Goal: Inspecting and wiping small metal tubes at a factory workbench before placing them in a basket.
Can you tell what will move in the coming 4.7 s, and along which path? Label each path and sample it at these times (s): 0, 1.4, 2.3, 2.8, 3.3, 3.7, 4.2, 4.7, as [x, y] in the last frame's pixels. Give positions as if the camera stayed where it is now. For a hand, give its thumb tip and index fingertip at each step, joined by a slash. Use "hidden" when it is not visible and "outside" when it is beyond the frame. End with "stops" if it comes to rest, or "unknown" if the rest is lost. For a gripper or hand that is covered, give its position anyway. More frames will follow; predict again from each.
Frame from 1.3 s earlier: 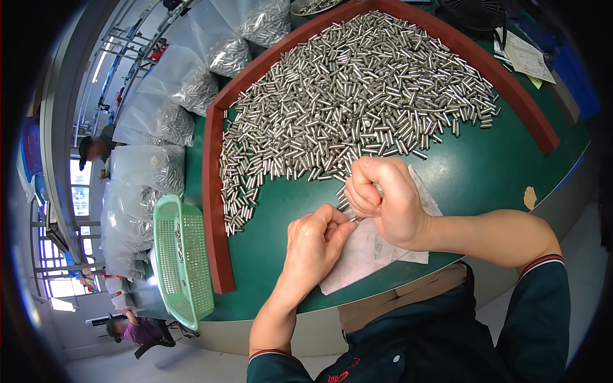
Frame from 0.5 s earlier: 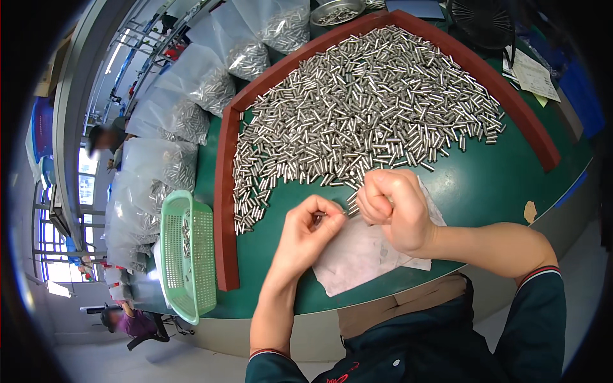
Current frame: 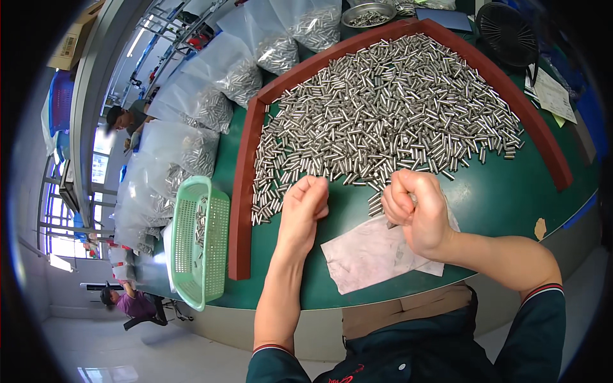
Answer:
small steel tube: hidden hidden [353, 183] [343, 180] [337, 182] hidden hidden hidden
small steel tube: hidden hidden hidden hidden hidden [346, 177] [339, 185] [338, 189]
left hand: [317, 180]/[323, 191] [340, 190]/[350, 191] [355, 187]/[348, 182] [340, 185]/[340, 179] [328, 180]/[340, 181] [342, 183]/[335, 183] [332, 188]/[335, 182] [331, 187]/[341, 185]

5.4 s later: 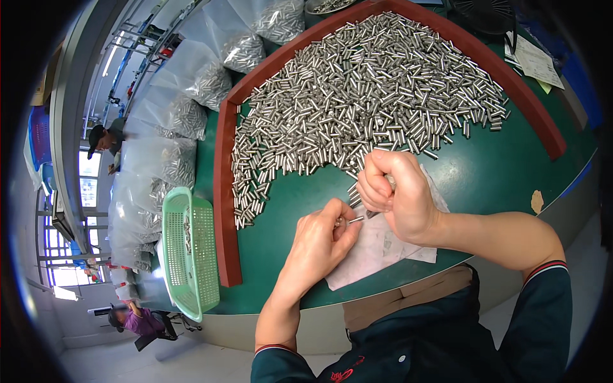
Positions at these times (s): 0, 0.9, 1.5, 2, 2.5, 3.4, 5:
small steel tube: [356, 219] [343, 224] [297, 195] hidden hidden hidden hidden
small steel tube: hidden hidden hidden [322, 170] [321, 163] [360, 219] hidden
left hand: [354, 226]/[345, 221] [355, 221]/[347, 220] [283, 179]/[295, 181] [316, 176]/[310, 177] [318, 170]/[314, 157] [353, 227]/[345, 226] [286, 179]/[297, 186]
right hand: [373, 154]/[391, 191] [363, 184]/[378, 214] [378, 155]/[397, 191] [375, 156]/[393, 189] unknown

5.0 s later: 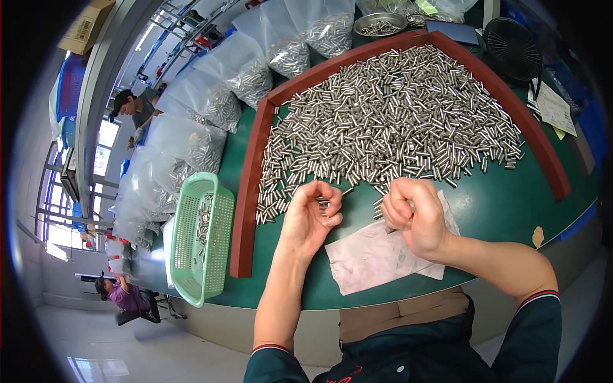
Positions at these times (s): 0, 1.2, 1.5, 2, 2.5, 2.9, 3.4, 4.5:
small metal hand tool: [391, 229] [392, 230] [394, 229] [398, 229] [397, 230] [396, 226] [396, 221] [402, 217]
small steel tube: hidden [345, 191] [358, 207] [379, 234] [378, 234] [380, 234] [340, 201] hidden
left hand: [319, 185]/[327, 193] [339, 192]/[347, 189] [361, 214]/[356, 219] [374, 239]/[364, 238] [374, 239]/[364, 238] [376, 238]/[366, 238] [333, 201]/[335, 204] [364, 227]/[360, 226]
right hand: [398, 184]/[412, 214] [395, 181]/[409, 214] [396, 180]/[408, 214] [401, 184]/[413, 217] [401, 184]/[411, 219] [399, 189]/[409, 223] [414, 173]/[422, 210] [415, 164]/[422, 201]

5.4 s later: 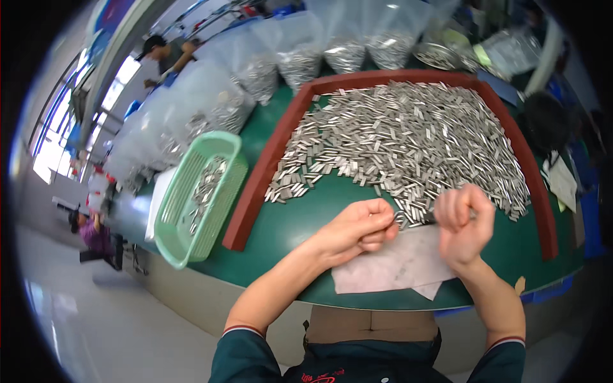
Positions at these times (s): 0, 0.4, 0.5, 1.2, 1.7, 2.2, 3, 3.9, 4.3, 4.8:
small metal hand tool: [430, 217] hidden hidden hidden hidden hidden [471, 197] [420, 237] stops
small steel tube: [396, 218] [385, 185] hidden hidden hidden [386, 192] [376, 190] [399, 242] stops
left hand: [389, 215]/[384, 222] [379, 182]/[382, 186] [381, 180]/[381, 184] [386, 183]/[386, 182] [376, 181]/[379, 179] [383, 195]/[380, 196] [377, 199]/[372, 191] [391, 246]/[386, 244] stops
right hand: [468, 190]/[464, 221] [431, 241]/[445, 241] [448, 228]/[457, 228] [460, 202]/[467, 207] [449, 206]/[458, 211] [452, 236]/[463, 237] [439, 246]/[455, 247] [449, 200]/[442, 237] stops

